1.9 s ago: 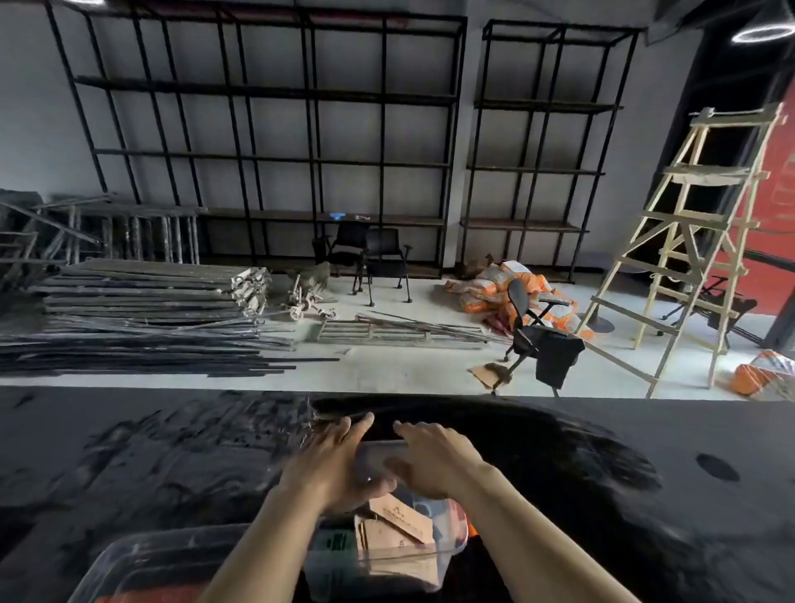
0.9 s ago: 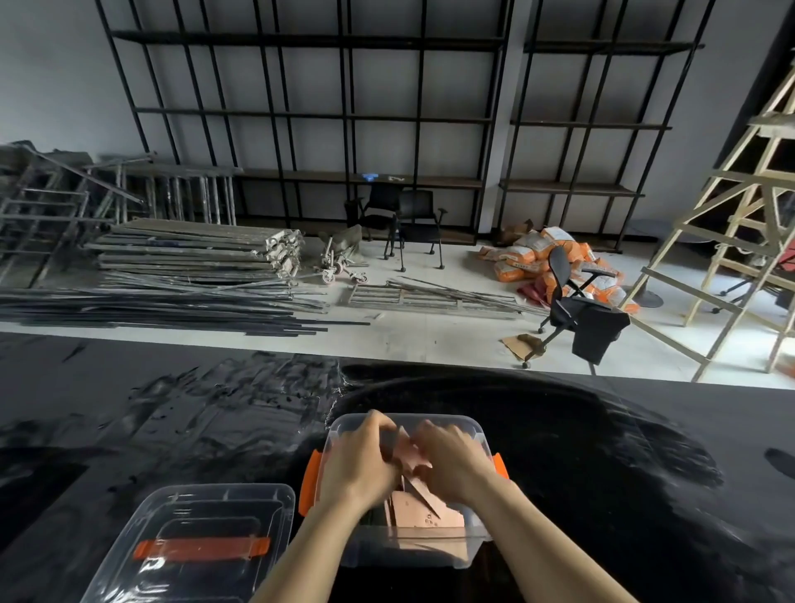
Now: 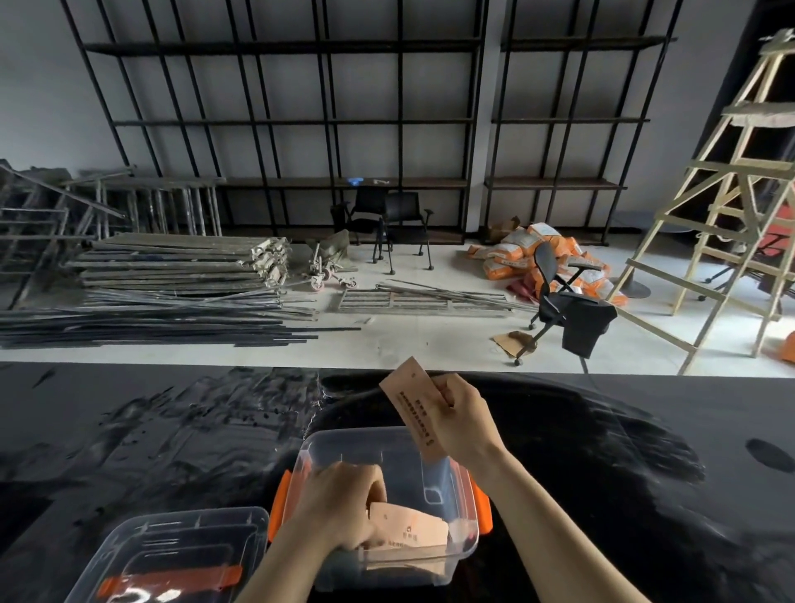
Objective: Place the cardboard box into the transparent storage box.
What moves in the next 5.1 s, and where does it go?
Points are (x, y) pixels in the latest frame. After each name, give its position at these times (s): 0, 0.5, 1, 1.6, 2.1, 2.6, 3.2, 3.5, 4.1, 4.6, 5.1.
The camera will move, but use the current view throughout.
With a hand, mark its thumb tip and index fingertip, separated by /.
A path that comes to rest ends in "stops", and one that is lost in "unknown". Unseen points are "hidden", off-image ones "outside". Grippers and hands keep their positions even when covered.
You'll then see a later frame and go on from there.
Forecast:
bunch of flat brown cardboard pieces: (415, 409) (385, 418) (427, 405) (389, 404) (383, 398) (398, 367) (404, 371) (418, 374) (417, 387) (428, 361) (420, 352)
left hand: (379, 530)/(383, 501) (355, 376)/(358, 369) (396, 531)/(373, 481) (363, 387)/(366, 377) (382, 375)/(372, 362) (376, 340)/(373, 353) (400, 378)/(388, 348) (392, 326)/(388, 352) (384, 352)/(392, 366) (425, 386)/(415, 365) (415, 372)/(425, 369)
right hand: (431, 391)/(427, 386) (413, 405)/(398, 403) (448, 395)/(437, 384) (418, 391)/(402, 394) (398, 396)/(386, 378) (410, 385)/(403, 367) (438, 331)/(410, 373) (439, 343)/(423, 381) (446, 361)/(446, 389) (449, 315)/(445, 358) (412, 336)/(400, 353)

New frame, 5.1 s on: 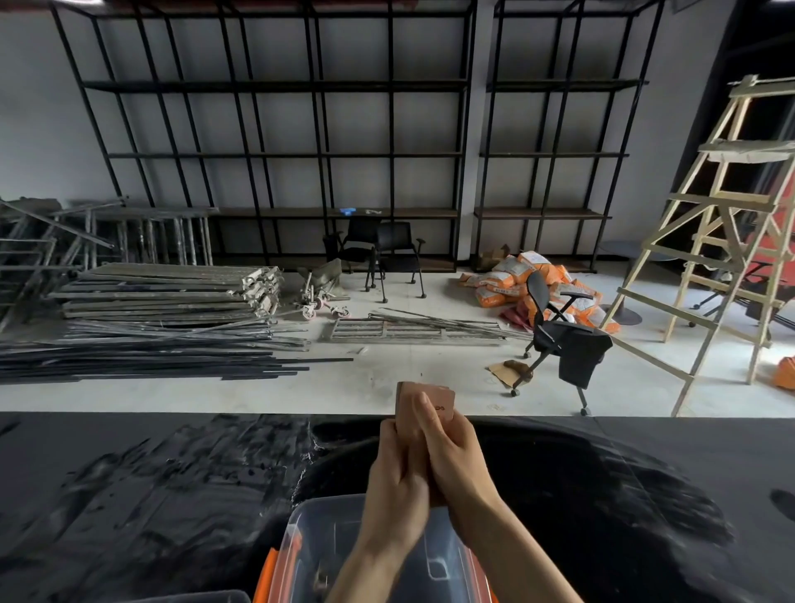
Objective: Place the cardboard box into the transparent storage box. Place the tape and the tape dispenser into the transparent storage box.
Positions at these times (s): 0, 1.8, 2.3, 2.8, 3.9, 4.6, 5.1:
transparent storage box with orange latches: (373, 557) (373, 582) (371, 583) (362, 577) (385, 589) (378, 593) (378, 592)
bunch of flat brown cardboard pieces: (424, 416) hidden outside outside outside stops
shiny metal cylinder: (363, 584) (363, 584) (363, 584) hidden (339, 567) (329, 563) (329, 563)
right hand: (415, 396)/(400, 413) (453, 502)/(448, 515) (451, 497)/(448, 513) (443, 491)/(440, 508) (448, 495)/(451, 512) (369, 576)/outside outside

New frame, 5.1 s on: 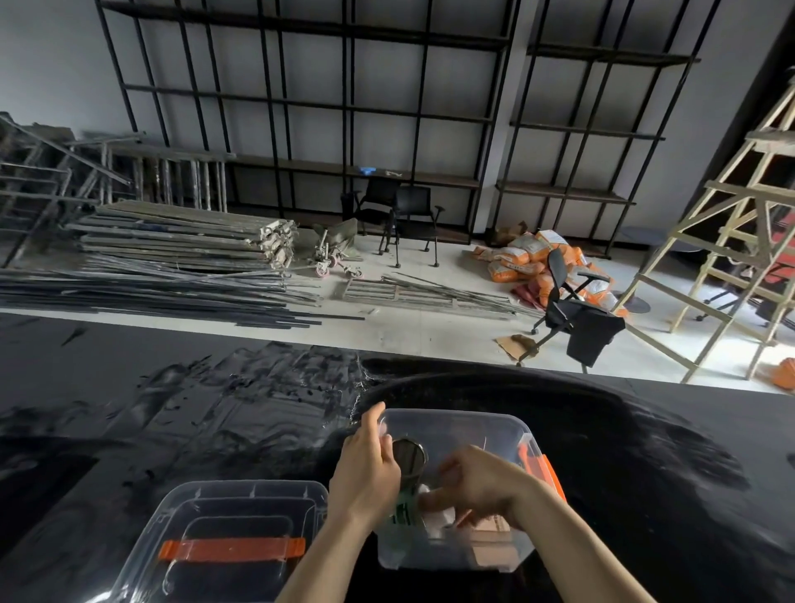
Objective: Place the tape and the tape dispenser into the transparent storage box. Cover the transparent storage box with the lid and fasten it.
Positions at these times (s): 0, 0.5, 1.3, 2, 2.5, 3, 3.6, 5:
transparent storage box with orange latches: (451, 489) (456, 489) (465, 486) (474, 481) (474, 481) (474, 481) (474, 481) (458, 481)
transparent lid with orange handle: (230, 547) (230, 547) (230, 547) (235, 559) (224, 453) (451, 376) (462, 362) (457, 457)
bunch of flat brown cardboard pieces: (489, 535) (489, 535) (489, 535) (489, 535) (489, 535) (489, 535) (489, 535) (498, 500)
small white tape roll: (434, 512) (418, 499) (418, 499) (418, 499) (418, 499) (418, 499) (418, 499) (408, 490)
green cylindrical container: (405, 512) (415, 526) (415, 526) (415, 526) (415, 526) (415, 526) (415, 526) (401, 516)
left hand: (382, 435)/(383, 400) (384, 432)/(381, 398) (393, 423)/(382, 392) (164, 496)/(138, 502) (136, 432)/(147, 477) (386, 335)/(389, 349) (386, 340)/(389, 326) (401, 429)/(371, 426)
right hand: (419, 508)/(430, 498) (422, 425)/(425, 466) (408, 423)/(417, 461) (262, 552)/(303, 505) (282, 422)/(300, 404) (542, 376)/(533, 364) (547, 373)/(547, 359) (522, 435)/(542, 474)

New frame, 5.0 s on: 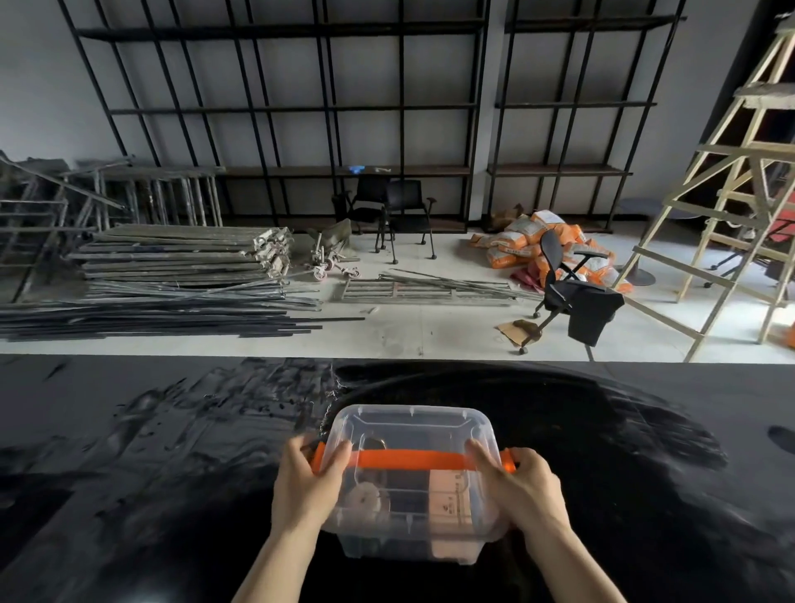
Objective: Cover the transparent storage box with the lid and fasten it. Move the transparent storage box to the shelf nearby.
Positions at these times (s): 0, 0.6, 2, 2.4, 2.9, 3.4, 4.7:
transparent storage box with orange latches: (411, 487) (421, 467) hidden hidden hidden hidden hidden
transparent lid with orange handle: (411, 463) (420, 441) hidden hidden hidden hidden hidden
bunch of flat brown cardboard pieces: (451, 504) (455, 487) hidden hidden hidden hidden hidden
small white tape roll: (364, 500) (377, 479) hidden hidden hidden hidden hidden
green cylindrical container: (364, 525) (376, 510) outside hidden hidden hidden hidden
shiny metal cylinder: (370, 458) (378, 442) hidden hidden hidden hidden hidden
left hand: (349, 441)/(325, 438) (349, 423)/(342, 416) unknown
right hand: (467, 437)/(493, 474) (478, 418)/(497, 420) unknown

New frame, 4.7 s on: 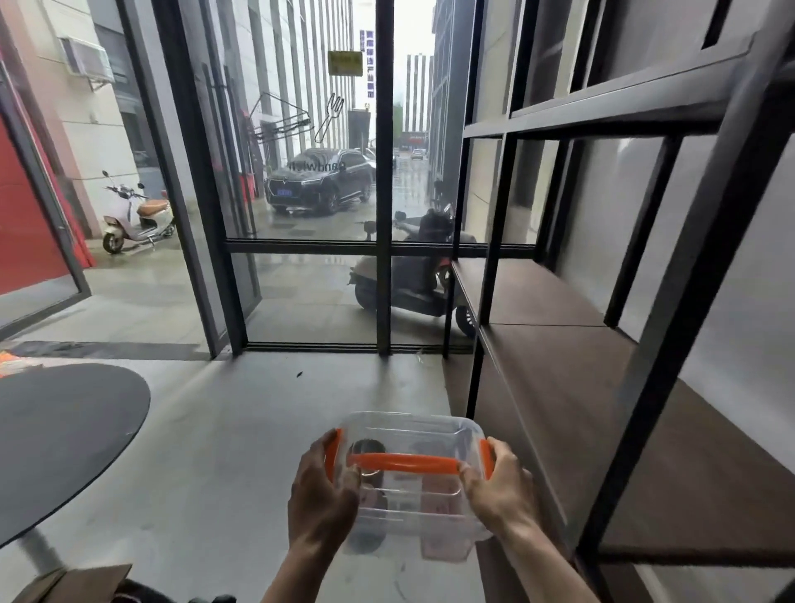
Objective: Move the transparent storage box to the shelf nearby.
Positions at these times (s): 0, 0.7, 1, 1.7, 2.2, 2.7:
transparent storage box with orange latches: (407, 489) (463, 310) (536, 313) (580, 368) (574, 367) (563, 357)
transparent lid with orange handle: (407, 465) (464, 301) (540, 307) (586, 364) (579, 365) (570, 354)
bunch of flat brown cardboard pieces: (442, 518) (476, 320) (545, 326) (585, 389) (577, 389) (566, 378)
shiny metal cylinder: (368, 458) (445, 298) (525, 300) (581, 351) (576, 352) (566, 343)
left hand: (357, 461)/(332, 431) (444, 296)/(434, 281) (519, 298)/(518, 283) (571, 352)/(583, 342) (568, 356)/(581, 345) (554, 347)/(569, 336)
right hand: (456, 462)/(481, 441) (489, 303)/(506, 302) (563, 318)/(588, 321) (605, 382)/(629, 398) (596, 380)/(632, 399) (577, 373)/(605, 382)

